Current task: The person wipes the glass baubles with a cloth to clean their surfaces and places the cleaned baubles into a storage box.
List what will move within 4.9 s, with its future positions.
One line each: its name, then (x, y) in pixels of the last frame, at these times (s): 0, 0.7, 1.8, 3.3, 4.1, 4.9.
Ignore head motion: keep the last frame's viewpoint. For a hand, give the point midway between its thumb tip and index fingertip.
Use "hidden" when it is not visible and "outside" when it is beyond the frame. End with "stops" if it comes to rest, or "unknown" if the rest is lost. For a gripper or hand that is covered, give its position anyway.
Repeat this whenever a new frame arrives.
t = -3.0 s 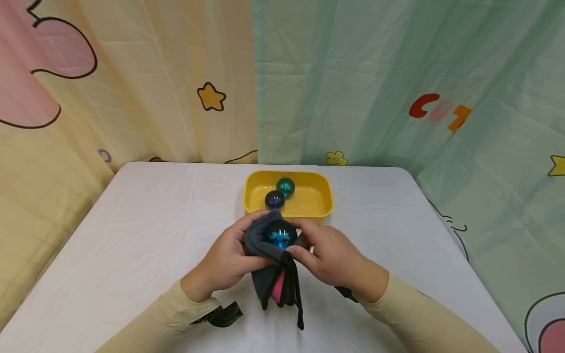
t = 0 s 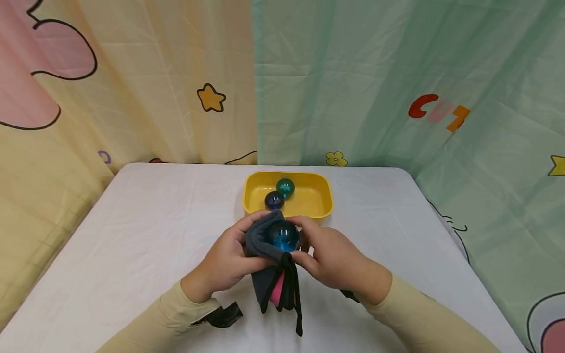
light blue glass bauble: (283, 237) (282, 234) (282, 234) (280, 237) (279, 235) (300, 191)
dark gray and pink cloth: (268, 262) (268, 259) (269, 259) (267, 261) (267, 260) (206, 234)
left hand: (274, 238) (273, 236) (274, 236) (273, 238) (272, 233) (210, 217)
right hand: (285, 239) (284, 239) (282, 235) (281, 239) (279, 236) (297, 194)

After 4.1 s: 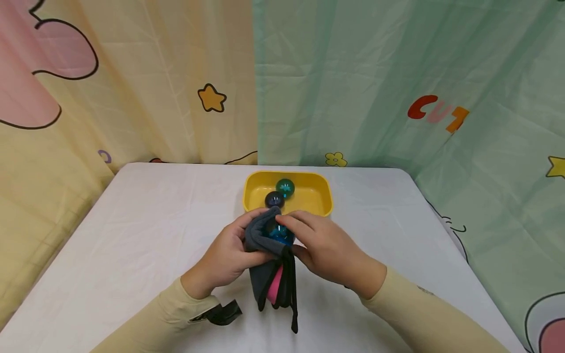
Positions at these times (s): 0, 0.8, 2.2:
light blue glass bauble: (280, 234) (300, 190) (297, 201)
dark gray and pink cloth: (267, 259) (207, 233) (217, 252)
left hand: (273, 233) (211, 216) (235, 259)
right hand: (280, 236) (297, 194) (295, 200)

